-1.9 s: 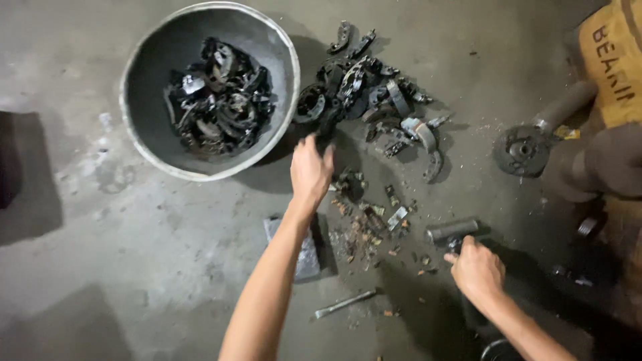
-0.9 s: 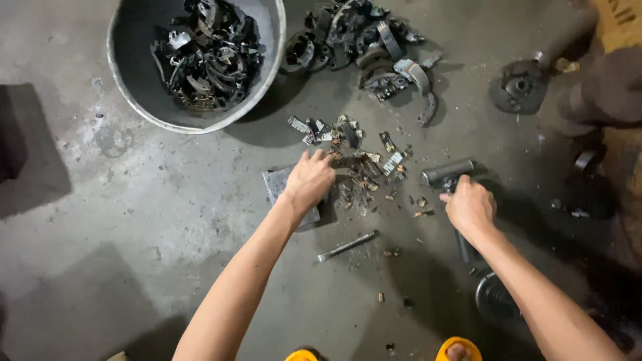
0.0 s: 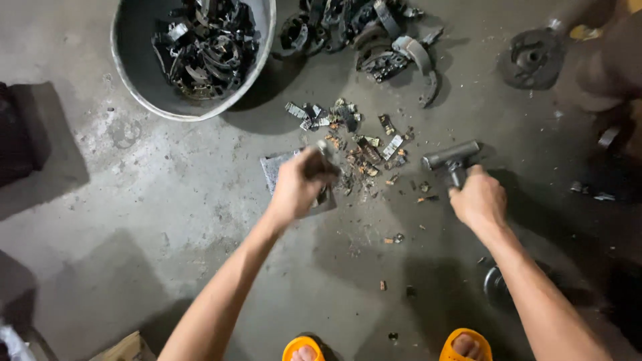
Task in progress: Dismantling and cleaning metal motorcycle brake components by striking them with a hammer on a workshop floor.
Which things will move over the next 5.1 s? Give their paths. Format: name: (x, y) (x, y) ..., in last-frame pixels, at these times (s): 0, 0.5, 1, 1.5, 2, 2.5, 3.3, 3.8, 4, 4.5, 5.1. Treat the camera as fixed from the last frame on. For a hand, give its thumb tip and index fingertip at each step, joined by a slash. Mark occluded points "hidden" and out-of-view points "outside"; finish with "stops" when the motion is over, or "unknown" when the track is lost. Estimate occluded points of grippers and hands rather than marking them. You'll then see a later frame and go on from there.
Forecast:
metal hammer: (457, 173) (413, 182) (407, 163) (401, 171) (401, 167) (380, 156) (402, 186) (411, 192) (411, 193) (412, 195) (400, 199)
steel chisel: (323, 160) (328, 153) (323, 158) (334, 158) (332, 160) (331, 161) (328, 185) (325, 157) (337, 168) (340, 173) (340, 177)
left hand: (342, 181)/(332, 170) (332, 163)/(331, 162) (323, 168)/(325, 164) (328, 170)/(339, 160) (327, 169)/(338, 162) (321, 175)/(335, 165) (324, 202)/(314, 180) (333, 167)/(338, 164) (337, 177)/(343, 176) (335, 180)/(343, 178) (332, 179)/(344, 181)
right hand: (454, 192)/(470, 181) (404, 192)/(403, 189) (396, 170)/(399, 150) (396, 181)/(393, 164) (393, 177)/(393, 157) (375, 165)/(374, 149) (393, 195)/(397, 174) (404, 200)/(412, 179) (405, 202)/(414, 181) (404, 206)/(408, 186) (388, 202)/(388, 190)

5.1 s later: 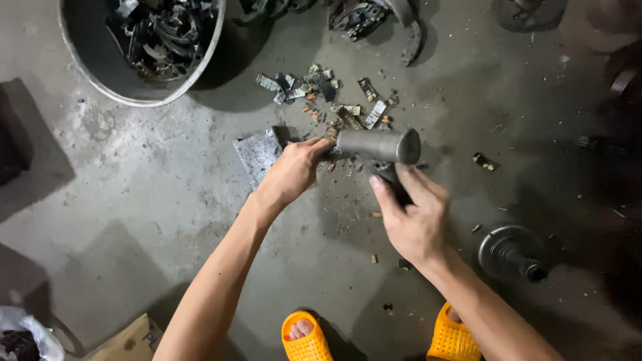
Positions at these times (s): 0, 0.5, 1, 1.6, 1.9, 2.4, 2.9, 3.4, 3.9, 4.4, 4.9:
metal hammer: (387, 172) (375, 167) (454, 136) (468, 146) (469, 145) (469, 145) (470, 145) (471, 142) (464, 143) (448, 182) (434, 202)
steel chisel: (326, 149) (318, 153) (328, 193) (324, 205) (324, 205) (324, 205) (324, 205) (345, 192) (326, 188) (338, 145) (340, 156)
grey metal block: (261, 160) (261, 160) (261, 160) (261, 160) (261, 160) (261, 160) (270, 169) stops
black curved brake shoe: (300, 167) (300, 167) (300, 167) (302, 166) (280, 178) (283, 176) (306, 155) stops
left hand: (318, 152)/(332, 154) (313, 156)/(321, 158) (315, 196)/(313, 189) (321, 176)/(316, 166) (307, 189)/(301, 174) (298, 167)/(297, 174) (314, 164)/(315, 142) (348, 209)/(350, 202) (328, 207)/(330, 199) (340, 159)/(347, 158) (337, 164)/(346, 164)
right hand: (373, 177)/(373, 162) (364, 172)/(365, 157) (448, 155)/(463, 131) (462, 160)/(477, 146) (464, 160)/(478, 146) (463, 158)/(482, 140) (465, 158)/(477, 147) (464, 154)/(477, 146) (457, 156)/(471, 145) (425, 191)/(429, 198) (415, 209)/(415, 222)

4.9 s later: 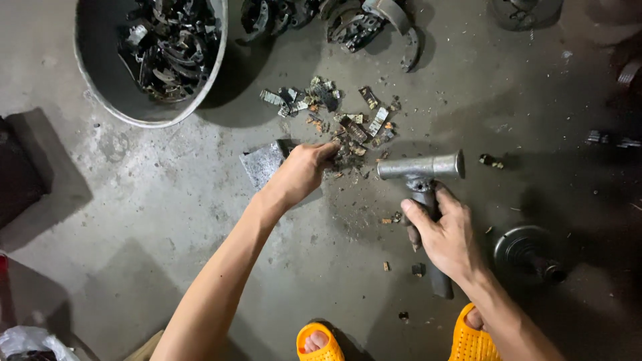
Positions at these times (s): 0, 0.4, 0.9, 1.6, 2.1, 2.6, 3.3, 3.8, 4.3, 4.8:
metal hammer: (423, 194) (416, 196) (409, 196) (383, 186) (396, 189) (465, 120) (483, 133) stops
steel chisel: (330, 152) (331, 157) (334, 159) (336, 166) (318, 155) (333, 188) stops
grey metal block: (267, 170) (267, 170) (267, 170) (267, 170) (267, 170) (267, 170) (267, 170) (267, 170) (267, 170) (301, 146)
black curved brake shoe: (297, 158) (297, 158) (297, 158) (297, 158) (297, 158) (297, 158) (268, 184) (270, 192) hidden hidden
left hand: (327, 161)/(336, 160) (328, 164)/(335, 164) (324, 166)/(336, 166) (325, 168)/(339, 172) (318, 163)/(324, 160) (319, 184)/(322, 181) (283, 194)/(260, 174) (270, 201)/(260, 199) (229, 169)/(198, 150) (315, 179)/(289, 154)
right hand: (405, 201)/(406, 215) (396, 203)/(399, 217) (392, 204)/(393, 219) (364, 192)/(381, 199) (368, 191)/(383, 201) (458, 138)/(473, 117) (479, 154)/(497, 134) (479, 151)/(499, 139) stops

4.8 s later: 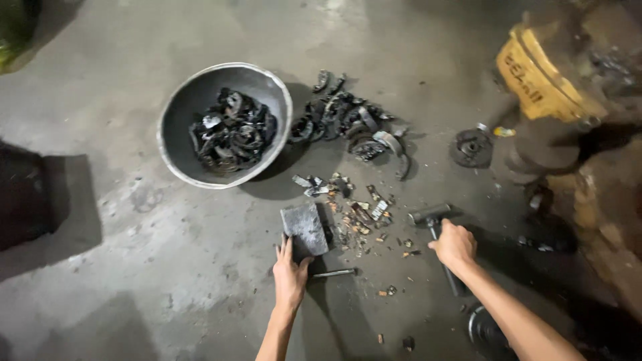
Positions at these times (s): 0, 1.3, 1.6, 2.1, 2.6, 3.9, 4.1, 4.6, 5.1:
metal hammer: (435, 231) (426, 223) (423, 215) (431, 216) (437, 220) (438, 219) (437, 221) (367, 211) (320, 213)
grey metal block: (305, 232) (309, 215) stops
grey curved brake shoe: (404, 166) (404, 166) (388, 146) (368, 196) (258, 158) (267, 144) stops
dark curved brake shoe: hidden hidden hidden hidden hidden (322, 201) (312, 218) (311, 219) (308, 223)
left hand: (310, 262)/(292, 238) (364, 269)/(360, 247) (397, 166)/(381, 151) (369, 209)/(369, 200) (253, 174)/(250, 162) (332, 206)/(329, 208) (323, 223)/(316, 228) (304, 228)/(297, 224) (307, 229)/(300, 225)
right hand: (435, 245)/(446, 238) (435, 252)/(449, 248) (425, 231)/(433, 225) (430, 233)/(443, 236) (435, 235)/(448, 240) (436, 234)/(447, 232) (433, 236)/(448, 233) (360, 231)/(368, 238) (311, 230)/(326, 214)

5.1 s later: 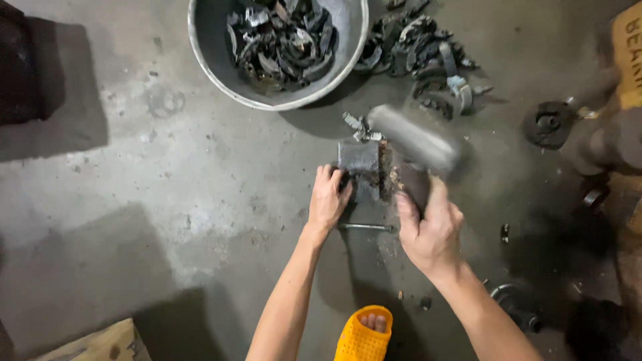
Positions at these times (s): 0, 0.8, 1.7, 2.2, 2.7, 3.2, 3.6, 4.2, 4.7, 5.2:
metal hammer: (413, 175) (396, 165) (396, 188) (381, 183) (387, 186) (403, 197) (420, 203) (385, 169) (394, 166) (401, 186)
dark curved brake shoe: (355, 178) (361, 181) (371, 177) (365, 186) (371, 177) (386, 174) (377, 168) (382, 167) (391, 168) (402, 177)
left hand: (351, 184)/(345, 179) (356, 184)/(343, 185) (351, 185)/(340, 186) (349, 189)/(337, 189) (347, 187)/(336, 191) (354, 197)/(349, 180) (357, 193)/(346, 191) (360, 195)/(353, 190) (360, 193)/(351, 194) (358, 198)/(350, 197)
right hand: (399, 194)/(418, 178) (389, 190)/(398, 195) (387, 202)/(401, 202) (382, 205)/(394, 204) (386, 208)/(396, 210) (400, 219)/(405, 230) (398, 211)/(403, 217) (385, 190)/(394, 191) (393, 186)/(396, 197) (399, 203)/(400, 216)

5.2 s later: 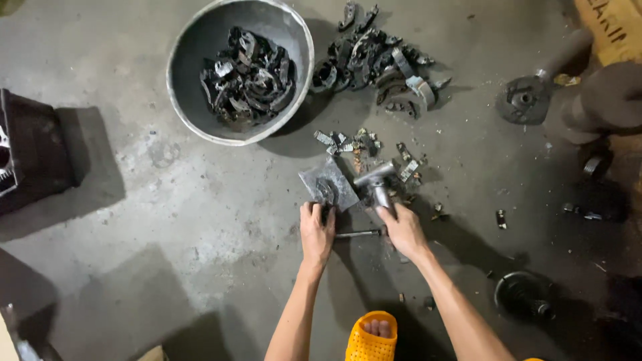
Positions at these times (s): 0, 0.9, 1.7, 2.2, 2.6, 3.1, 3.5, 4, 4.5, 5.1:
metal hammer: (381, 194) (442, 191) (461, 193) (458, 188) (452, 192) (436, 200) (428, 203) (426, 203) stops
steel chisel: (358, 234) (358, 234) (358, 234) (329, 184) (353, 160) (366, 169) (370, 172) (372, 173) (374, 175) (377, 179)
dark curved brake shoe: (327, 192) (354, 192) (359, 184) (359, 184) (359, 184) hidden hidden hidden hidden hidden
left hand: (336, 212)/(327, 212) (354, 204)/(346, 203) (372, 210)/(372, 198) (340, 181)/(337, 177) (363, 168)/(363, 158) (365, 179)/(373, 173) (368, 180)/(374, 177) (362, 185)/(373, 177) (361, 188)/(377, 176) (367, 186)/(378, 184)
right hand: (382, 211)/(385, 224) (430, 210)/(435, 219) (448, 209)/(458, 218) (445, 195)/(456, 192) (435, 193)/(439, 207) (423, 208)/(426, 207) (418, 211)/(420, 205) (414, 212)/(418, 210) (415, 208)/(420, 214) (412, 202)/(416, 187)

